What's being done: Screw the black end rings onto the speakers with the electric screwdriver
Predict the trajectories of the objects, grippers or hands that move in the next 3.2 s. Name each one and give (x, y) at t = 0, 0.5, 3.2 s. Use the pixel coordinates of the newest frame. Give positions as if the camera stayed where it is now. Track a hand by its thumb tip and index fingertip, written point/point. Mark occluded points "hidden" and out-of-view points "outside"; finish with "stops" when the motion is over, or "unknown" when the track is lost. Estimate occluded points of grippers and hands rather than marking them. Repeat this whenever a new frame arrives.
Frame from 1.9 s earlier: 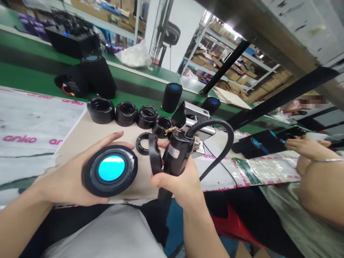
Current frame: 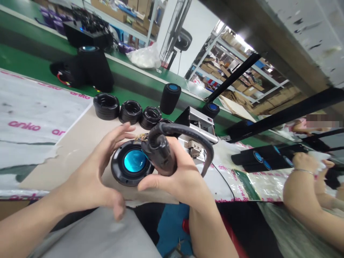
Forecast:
black speaker with blue end: (133, 163) (136, 164) (159, 162)
black end ring: (133, 162) (134, 163) (159, 160)
black electric screwdriver: (161, 153) (307, 160) (271, 128)
left hand: (139, 200)/(131, 131) (142, 176)/(141, 140) (164, 173)/(165, 140)
right hand: (132, 190)/(146, 142) outside/(280, 141) (263, 109)/(242, 124)

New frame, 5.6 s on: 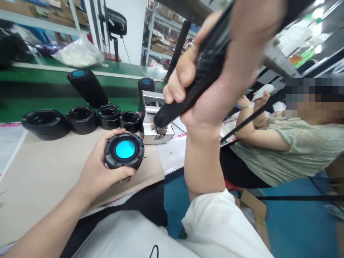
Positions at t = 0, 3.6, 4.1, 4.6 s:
black speaker with blue end: (125, 152) (10, 94) stops
black speaker with blue end: hidden outside outside (29, 164)
left hand: (134, 161)/(121, 132) outside unknown

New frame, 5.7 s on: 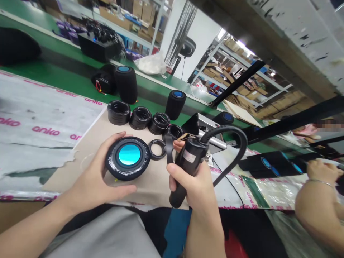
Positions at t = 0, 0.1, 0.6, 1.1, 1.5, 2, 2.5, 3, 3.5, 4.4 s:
black electric screwdriver: (186, 169) (182, 171) (178, 173) (183, 168) (194, 175) (185, 168) (191, 162) (187, 159) (187, 163) (190, 162)
black speaker with blue end: (128, 158) (127, 157) (138, 171) (141, 165) (148, 165) (148, 163) (151, 164) (149, 163) (150, 164) (147, 164)
black end ring: (169, 148) (166, 152) (169, 150) (157, 166) (155, 164) stops
left hand: (133, 178)/(122, 134) (135, 175)/(124, 134) (133, 188)/(135, 148) (151, 189)/(147, 134) (157, 191)/(149, 137) (159, 189)/(148, 136) (160, 186)/(164, 145) (155, 185)/(156, 138) (158, 188)/(159, 139) (161, 187)/(157, 143)
right hand: (163, 161)/(169, 148) (161, 164)/(168, 148) (171, 156)/(171, 148) (165, 192)/(162, 147) (160, 201)/(174, 150) (155, 188)/(171, 152) (165, 190)/(171, 147) (165, 192)/(168, 142) (158, 193)/(171, 145) (170, 189)/(177, 150)

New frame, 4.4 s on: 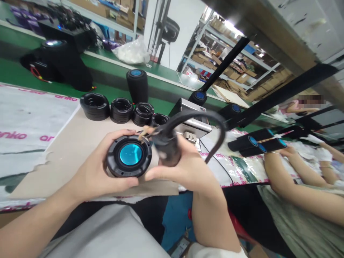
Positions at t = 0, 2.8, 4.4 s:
black electric screwdriver: (167, 147) (255, 104) (240, 121)
black speaker with blue end: (130, 156) (160, 153) (160, 152)
black end ring: (130, 155) (159, 151) (160, 151)
left hand: (140, 177)/(133, 132) (167, 170)/(163, 132) (168, 167)/(164, 132)
right hand: (144, 177)/(153, 136) (292, 61)/(249, 89) (265, 97)/(221, 119)

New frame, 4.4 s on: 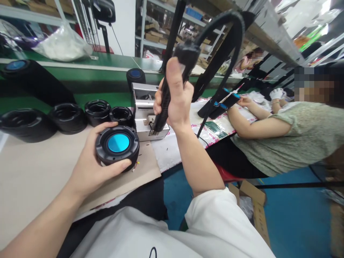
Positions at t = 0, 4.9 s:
black electric screwdriver: (173, 86) (175, 135)
right hand: (174, 52)/(162, 91) (152, 146)/(158, 144)

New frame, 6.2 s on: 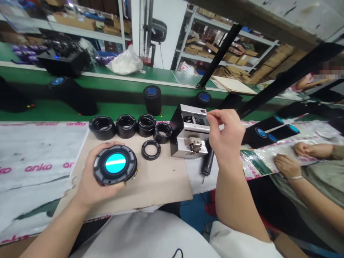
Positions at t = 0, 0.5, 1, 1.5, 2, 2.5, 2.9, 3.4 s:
black speaker with blue end: (116, 165) (118, 169) (119, 169) (119, 169) (120, 175) (120, 180) (121, 177) (119, 183)
black end ring: (114, 164) (118, 169) (119, 169) (119, 169) (120, 175) (121, 180) (121, 177) (119, 183)
small black screw: (175, 168) (175, 168) (175, 168) (175, 171) (174, 168) (174, 167) (179, 161) (195, 149)
left hand: (128, 179)/(114, 145) (132, 194)/(113, 147) (133, 195)/(114, 147) (134, 193)/(114, 146) (136, 202)/(116, 152) (136, 208)/(116, 156) (137, 205)/(117, 155) (134, 202)/(115, 159)
right hand: (212, 116)/(207, 117) (215, 133)/(220, 134) (179, 168)/(185, 165) (175, 168)/(177, 167) (173, 168)/(177, 172) (173, 168)/(177, 170) (179, 164)/(180, 164) (197, 150)/(198, 149)

